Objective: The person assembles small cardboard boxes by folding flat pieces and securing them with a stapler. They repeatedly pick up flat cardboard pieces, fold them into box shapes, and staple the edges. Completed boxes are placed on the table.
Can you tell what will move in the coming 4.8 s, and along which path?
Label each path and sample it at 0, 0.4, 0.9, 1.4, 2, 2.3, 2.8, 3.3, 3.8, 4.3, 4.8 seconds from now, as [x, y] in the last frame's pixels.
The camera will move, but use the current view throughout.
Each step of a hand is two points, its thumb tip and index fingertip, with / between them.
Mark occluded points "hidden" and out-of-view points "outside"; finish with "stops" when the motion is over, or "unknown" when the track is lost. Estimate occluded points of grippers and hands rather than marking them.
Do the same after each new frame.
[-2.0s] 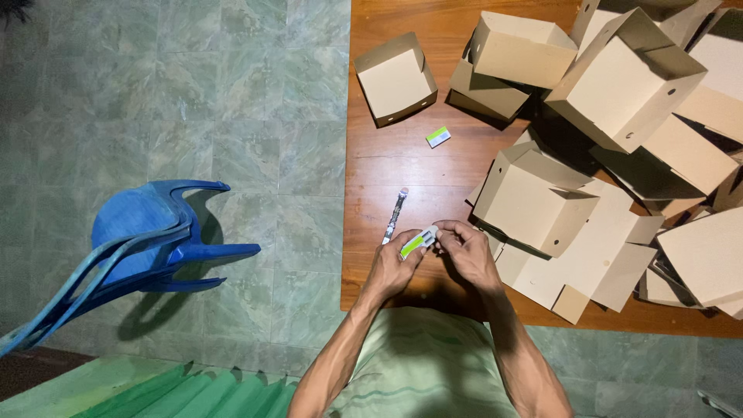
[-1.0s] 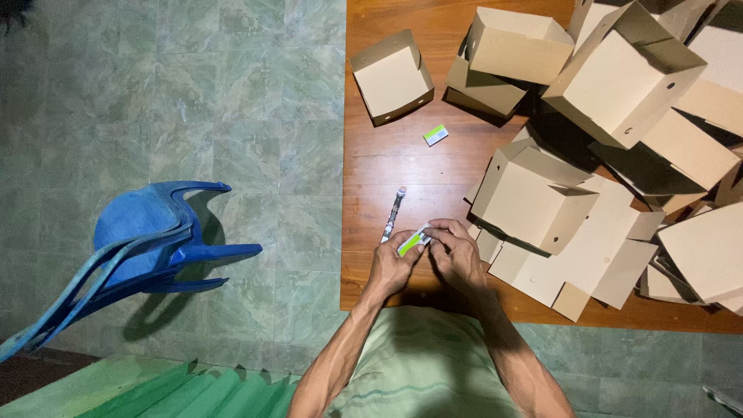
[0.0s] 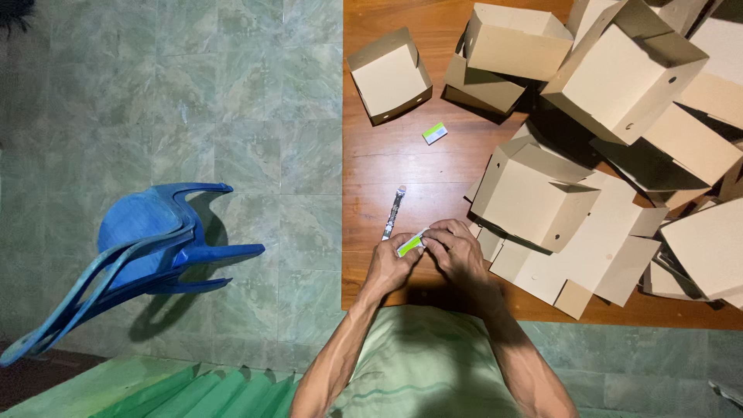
left hand: [420, 249]/[419, 241] [418, 249]/[418, 243] [419, 249]/[418, 242] [422, 248]/[421, 241] [424, 253]/[426, 249] [429, 256]/[432, 253] [421, 253]/[426, 249] [418, 241]/[423, 233] [417, 236]/[414, 214] [422, 238]/[420, 214] [431, 246]/[434, 222]
right hand: [428, 242]/[428, 235] [428, 241]/[427, 234] [427, 240]/[429, 235] [428, 237]/[429, 234] [436, 238]/[438, 237] [440, 241]/[443, 241] [445, 237]/[449, 239] [460, 224]/[456, 219] [459, 217]/[442, 218] [439, 221]/[430, 226] [443, 223]/[437, 232]

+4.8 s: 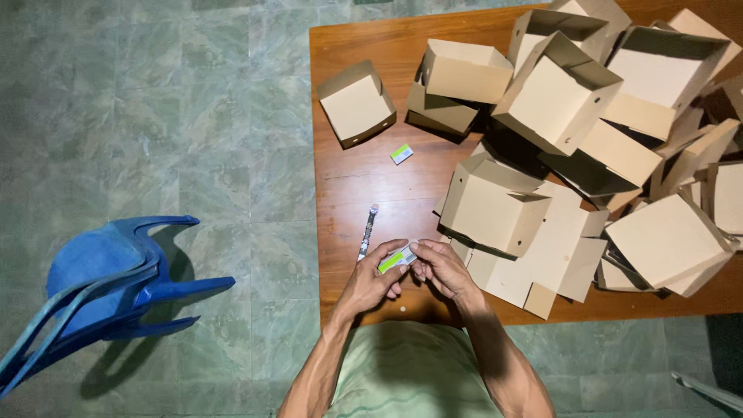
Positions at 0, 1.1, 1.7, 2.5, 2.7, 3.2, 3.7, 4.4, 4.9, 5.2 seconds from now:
small green and white staple box: [397, 259] [393, 258] [390, 258] [385, 256] [384, 254] [393, 200] [389, 189] stops
blue and metal stapler: [367, 233] [367, 233] [367, 233] [367, 233] [367, 233] [370, 233] [370, 237] [393, 264] [390, 282] [387, 282]
small strip of metal staples: hidden hidden [430, 254] [420, 261] [419, 260] hidden hidden hidden [419, 266] [416, 270]
left hand: [404, 267]/[405, 244] [402, 265]/[400, 244] [402, 263]/[398, 245] [393, 256]/[395, 245] [390, 254]/[395, 245] [373, 250]/[361, 242] [375, 253]/[367, 248] [397, 274]/[384, 268] [390, 264]/[399, 261] [385, 260]/[398, 264]
right hand: [415, 245]/[410, 254] [418, 245]/[409, 253] [408, 250]/[407, 248] [402, 259]/[398, 256] [400, 258]/[399, 260] [405, 206]/[403, 214] [405, 206]/[401, 214] [401, 247]/[400, 258] [401, 261]/[399, 274] [396, 263]/[395, 278]

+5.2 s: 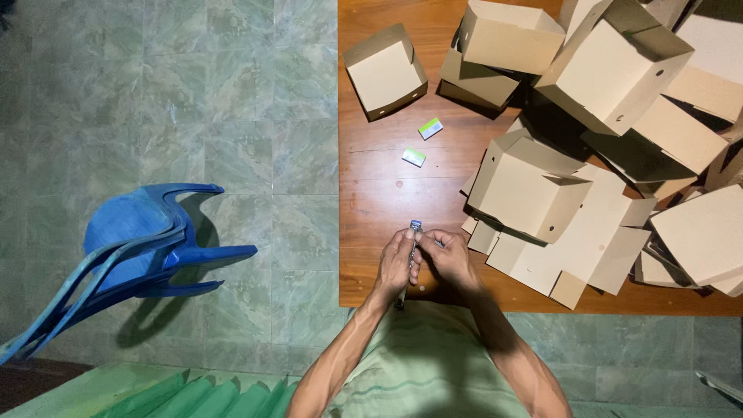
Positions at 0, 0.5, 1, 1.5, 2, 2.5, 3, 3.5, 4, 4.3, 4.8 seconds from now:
left hand: [408, 232]/[420, 236] [407, 231]/[421, 238] [412, 237]/[422, 232] [413, 241]/[424, 230] [407, 249]/[417, 258] [407, 261]/[422, 249] [412, 276]/[429, 252] [403, 240]/[421, 255] [407, 256]/[424, 237] stops
right hand: [419, 235]/[417, 251] [418, 237]/[416, 250] [426, 231]/[419, 245] [421, 234]/[420, 246] [421, 236]/[422, 248] [425, 236]/[424, 248] [428, 228]/[429, 242] [419, 242]/[419, 235] [433, 236]/[428, 226] stops

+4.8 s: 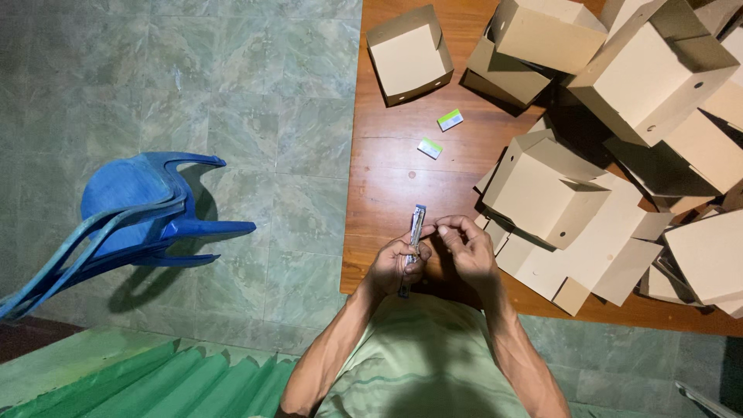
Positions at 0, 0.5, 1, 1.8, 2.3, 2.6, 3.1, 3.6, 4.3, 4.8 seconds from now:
small strip of metal staples: hidden [433, 230] [431, 229] [430, 231] [423, 230] [419, 233] [414, 238] hidden hidden hidden
left hand: [410, 248]/[431, 228] [410, 249]/[430, 228] [409, 246]/[427, 229] [409, 246]/[429, 231] [413, 245]/[428, 237] [411, 242]/[424, 236] [413, 244]/[424, 241] [411, 245]/[422, 239] [405, 240]/[426, 236] [410, 233]/[417, 250]
right hand: [444, 229]/[438, 225] [439, 231]/[435, 226] [437, 231]/[434, 226] [436, 230]/[433, 224] [425, 229]/[426, 223] [422, 229]/[424, 224] [422, 244]/[420, 234] [420, 241]/[420, 230] [420, 243]/[419, 236] [422, 233]/[420, 228]

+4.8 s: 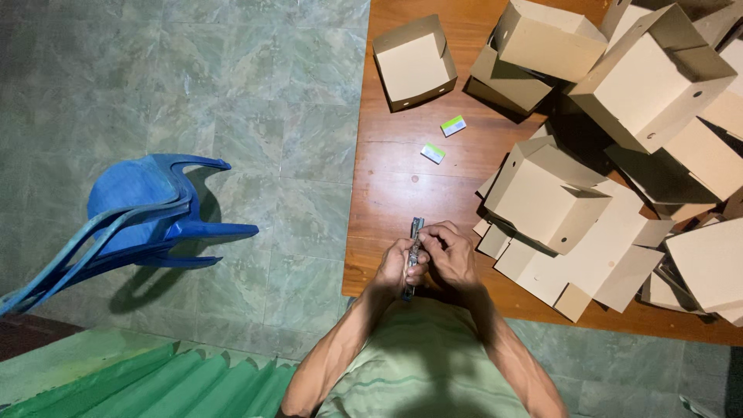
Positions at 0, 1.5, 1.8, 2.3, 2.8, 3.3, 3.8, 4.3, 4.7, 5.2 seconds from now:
blue and metal stapler: [413, 254] [429, 238] [444, 235] [480, 258] [565, 246] [571, 236] [556, 253] [476, 260] [470, 247] [465, 245]
partly folded brown cardboard box: [546, 197] [546, 197] [546, 197] [546, 197] [546, 197] [581, 191] [517, 242] [443, 265] [425, 270] [426, 266]
left hand: [412, 239]/[420, 256] [412, 222]/[427, 225] [435, 235]/[446, 241] [452, 256]/[458, 259] [496, 225]/[480, 194] [527, 215]/[514, 188] [493, 215]/[486, 180] [432, 228]/[445, 207] [412, 233]/[433, 217] [413, 238]/[433, 214]
right hand: [425, 238]/[422, 234] [430, 256]/[433, 235] [452, 236]/[452, 227] [478, 254]/[477, 252] [549, 244]/[561, 243] [570, 242]/[577, 236] [529, 262]/[547, 261] [455, 269]/[473, 273] [445, 248]/[462, 253] [438, 249]/[459, 252]

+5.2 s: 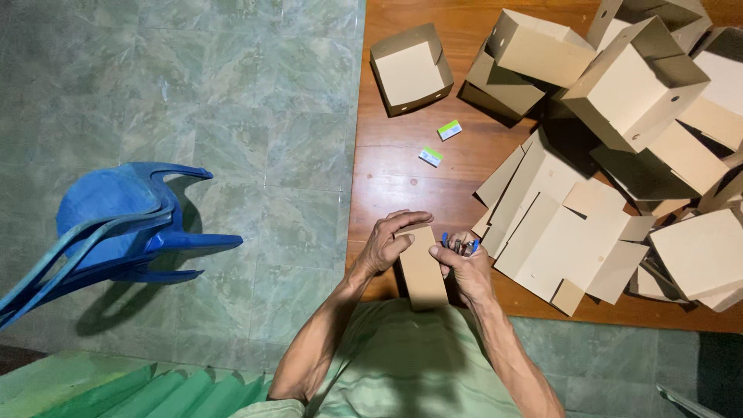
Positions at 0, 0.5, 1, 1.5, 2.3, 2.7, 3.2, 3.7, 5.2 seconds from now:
blue and metal stapler: [459, 245] [456, 242] [437, 246] [435, 244] hidden hidden [442, 244] [411, 274] [451, 202]
partly folded brown cardboard box: [421, 267] [420, 265] [421, 265] [420, 264] [425, 264] [424, 264] [419, 261] [432, 222] [434, 240]
left hand: [409, 239]/[427, 215] [411, 240]/[426, 222] [411, 239]/[427, 220] [412, 237]/[429, 220] [415, 237]/[428, 221] [412, 235]/[428, 217] [401, 222]/[415, 203] [395, 210]/[384, 176] [407, 244]/[407, 229]
right hand: [433, 249]/[453, 252] [445, 238]/[446, 246] [442, 244]/[436, 238] [438, 242]/[434, 229] [434, 238]/[431, 237] [431, 236]/[430, 240] [419, 259]/[423, 242] [420, 273]/[412, 260] [427, 198]/[433, 207]

